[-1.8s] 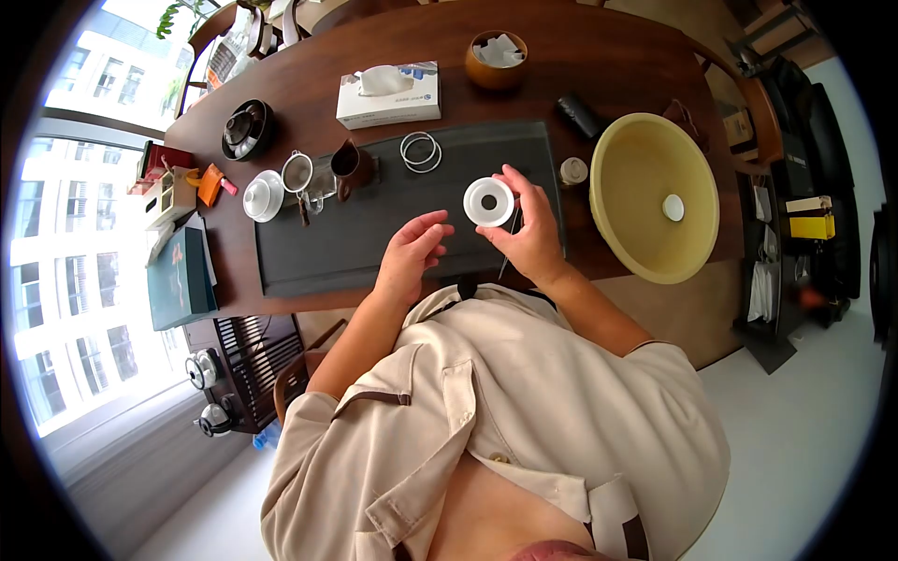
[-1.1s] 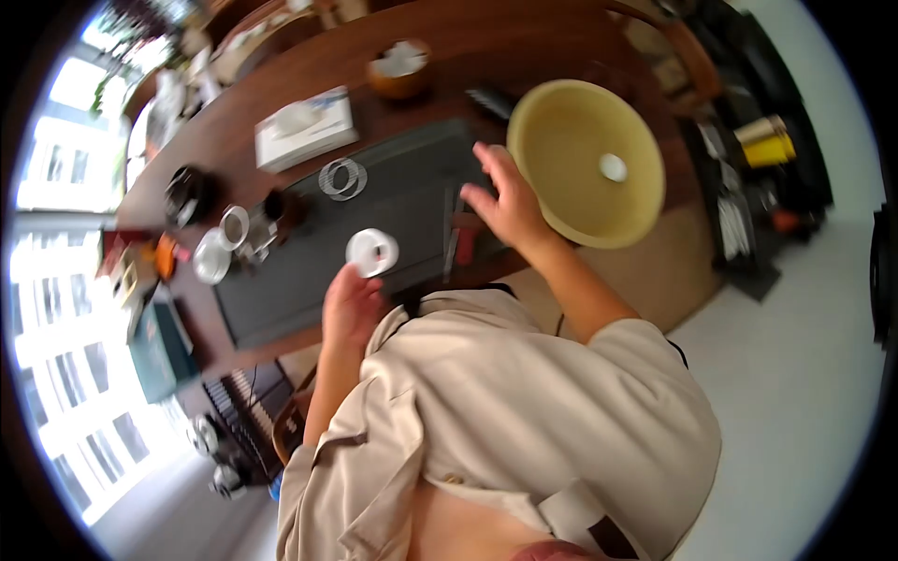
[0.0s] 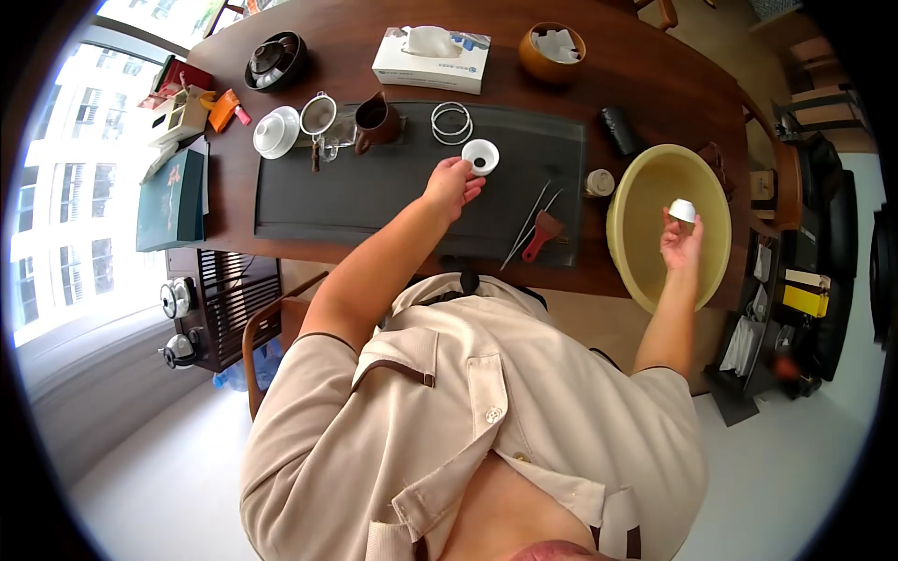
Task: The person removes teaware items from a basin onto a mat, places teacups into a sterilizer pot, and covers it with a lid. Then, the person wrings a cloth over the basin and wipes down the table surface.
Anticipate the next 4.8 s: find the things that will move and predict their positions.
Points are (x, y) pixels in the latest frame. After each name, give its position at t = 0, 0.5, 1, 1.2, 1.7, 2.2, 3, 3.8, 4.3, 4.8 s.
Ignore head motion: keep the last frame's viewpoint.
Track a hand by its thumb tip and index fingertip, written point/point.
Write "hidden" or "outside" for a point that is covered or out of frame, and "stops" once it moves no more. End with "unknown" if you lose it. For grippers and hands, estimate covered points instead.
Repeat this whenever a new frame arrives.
white ceramic tea funnel: (480, 157) (505, 139) (447, 178) (338, 210) (369, 191) (410, 156) (447, 128) stops
small white teacup: (682, 212) (671, 231) (672, 231) (675, 229) (663, 192) (441, 144) (520, 146) (334, 253) (209, 326) (183, 340)
left hand: (469, 163)/(471, 161) (495, 145)/(493, 141) (435, 186)/(440, 181) (335, 220)/(340, 217) (366, 201)/(371, 195) (404, 166)/(406, 165) (438, 168)/(437, 162) (342, 247)/(359, 235) (213, 328)/(220, 322) (192, 343)/(195, 340)
right hand: (697, 215)/(677, 207) (663, 237)/(685, 211) (660, 234)/(687, 211) (664, 233)/(687, 208) (654, 189)/(678, 184) (457, 163)/(453, 129) (518, 168)/(541, 133) (463, 242)/(456, 196) (278, 230)/(260, 218) (172, 314)/(164, 311)

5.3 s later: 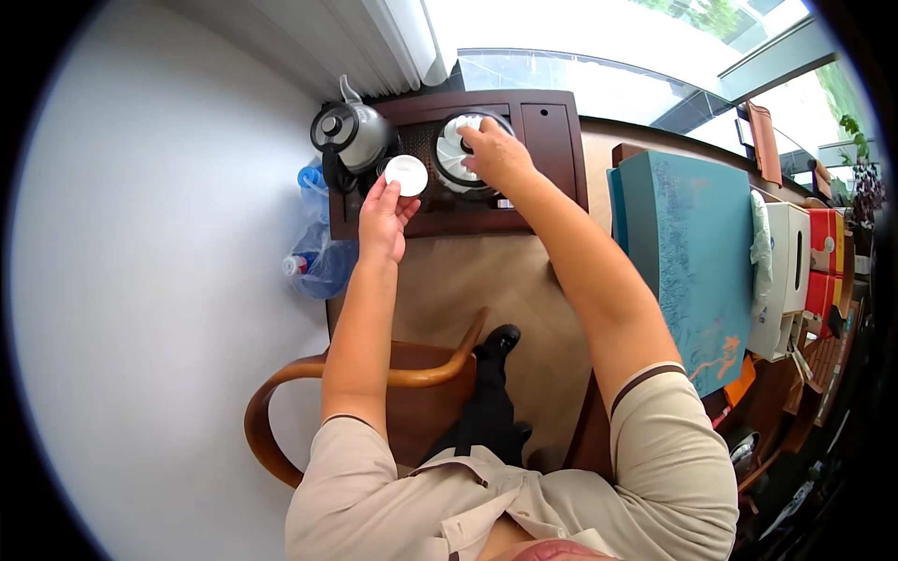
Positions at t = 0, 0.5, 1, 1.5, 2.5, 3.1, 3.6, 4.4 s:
white ceramic tea funnel: outside outside outside outside outside (447, 176) hidden hidden
small white teacup: (406, 175) (478, 138) hidden hidden hidden hidden hidden hidden
glass pot lid with black knob: (473, 146) (634, 87) (748, 510) hidden outside outside (766, 501) (765, 477)
left hand: (397, 183)/(399, 170) (490, 141)/(479, 129) (476, 129)/(468, 111) (688, 423)/(700, 412) outside (451, 184)/(448, 188) (476, 133)/(475, 121) (479, 134)/(495, 125)
right hand: (468, 158)/(465, 138) (669, 80)/(649, 68) (763, 525)/(764, 496) unknown

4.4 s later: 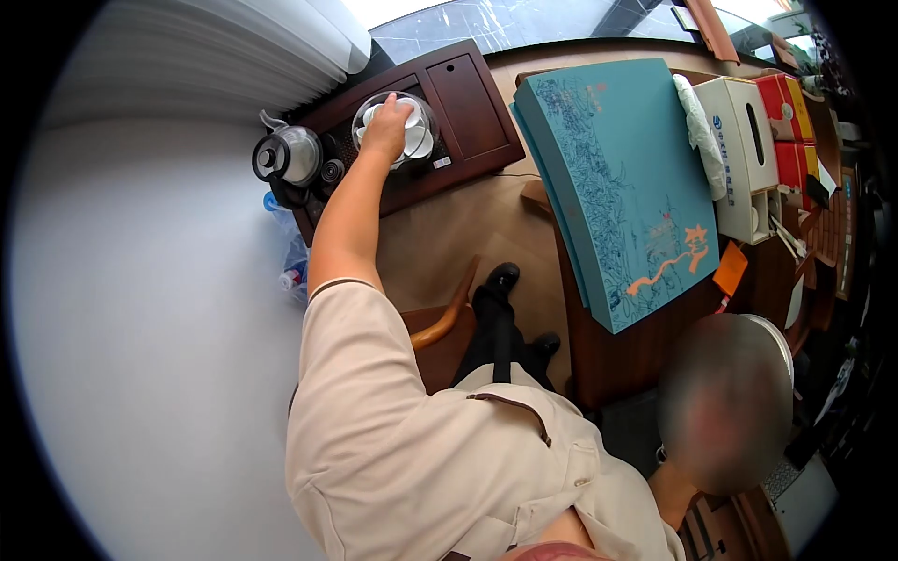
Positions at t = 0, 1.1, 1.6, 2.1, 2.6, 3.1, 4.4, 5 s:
glass pot lid with black knob: (735, 396) (404, 133) (383, 115) stops
yellow plastic basin: (628, 514) (628, 514) (628, 514) (628, 514) (628, 514) (628, 514) (601, 522) (594, 528)
left hand: (397, 124)/(408, 110) (415, 332)/(396, 314) (416, 317)/(413, 312) (548, 395)/(544, 385) (619, 496)/(623, 486) (615, 521)/(622, 513) (583, 538)/(587, 530) (647, 517)/(656, 511)
right hand: (750, 407)/(753, 369) (384, 145)/(390, 129) (455, 400)/(434, 377) (654, 531)/(670, 530) (609, 541)/(611, 538) (580, 554)/(582, 552) (630, 527)/(642, 526) (650, 514)/(655, 509)

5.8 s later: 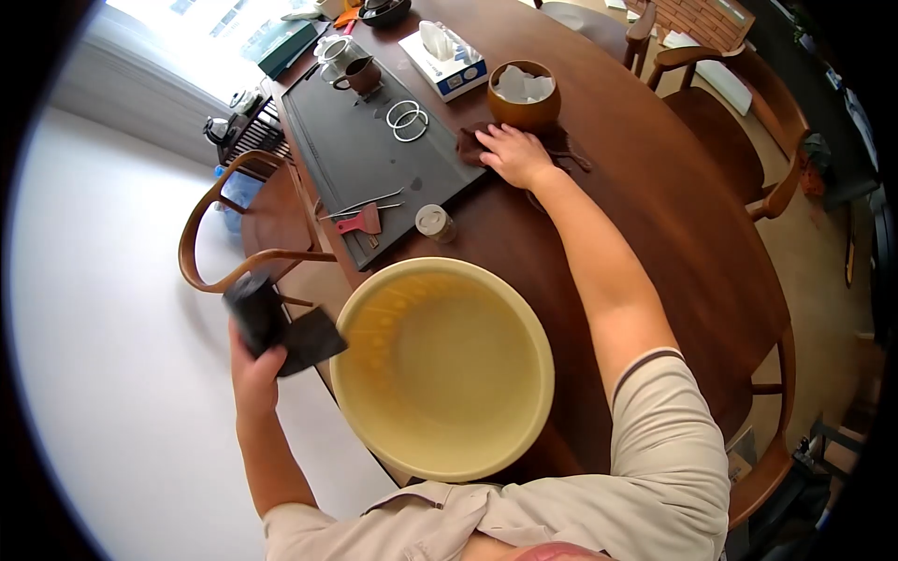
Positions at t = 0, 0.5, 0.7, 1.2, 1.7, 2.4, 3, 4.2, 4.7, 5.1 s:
roll of black trash bags: (267, 318) (278, 363) (275, 341) (240, 276) (246, 272) (326, 195) (618, 322) (612, 346) stops
brown cloth: (494, 144) (599, 224) (635, 243) (412, 63) (358, 119) (321, 122) outside (374, 442) (385, 421) (376, 446)
left hand: (277, 352)/(259, 293) (279, 384)/(272, 357) (269, 359)/(268, 338) (226, 281)/(230, 267) (232, 272)/(235, 261) (286, 219)/(311, 172) (609, 345)/(653, 300) (322, 463)/(362, 430) (374, 446)/(374, 453) (369, 473)/(355, 469)
right hand: (484, 158)/(483, 136) (605, 236)/(603, 223) (645, 237)/(649, 226) (410, 26)/(428, 25) (355, 128)/(369, 115) (354, 128)/(344, 56) unknown

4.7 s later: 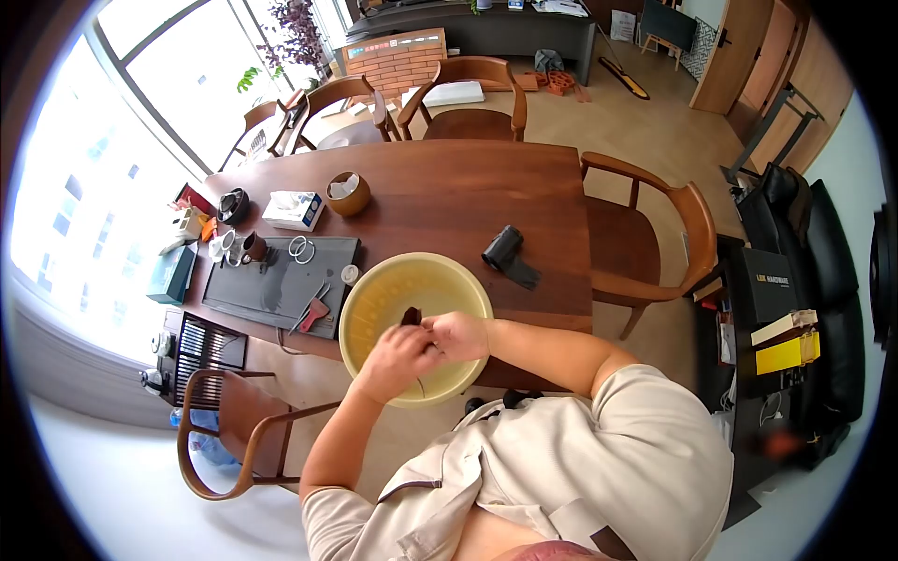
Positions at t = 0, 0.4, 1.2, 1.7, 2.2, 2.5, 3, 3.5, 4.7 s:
yellow plastic basin: (415, 327) (415, 327) (415, 327) (415, 327) (415, 327) (415, 327) (415, 327) (415, 327) (322, 404)
roll of black trash bags: (504, 250) (504, 250) (504, 250) (504, 250) (504, 250) (504, 250) (512, 247) (347, 376) (278, 514)
brown cloth: (414, 325) (424, 349) (397, 331) (427, 342) (432, 285) (521, 289) (546, 282) (477, 269) (434, 306)
left hand: (424, 354)/(425, 348) (442, 383)/(428, 380) (416, 312)/(416, 316) (444, 331)/(447, 332) (405, 281)/(413, 284) (516, 267)/(513, 271) (514, 252)/(502, 207) (345, 368)/(334, 353) (267, 520)/(265, 487)
right hand: (421, 328)/(404, 333) (415, 328)/(414, 326) (398, 388)/(398, 386) (412, 378)/(413, 373) (447, 272)/(445, 256) (499, 274)/(482, 268) (544, 295)/(564, 270) (499, 290)/(481, 264) (437, 340)/(436, 299)

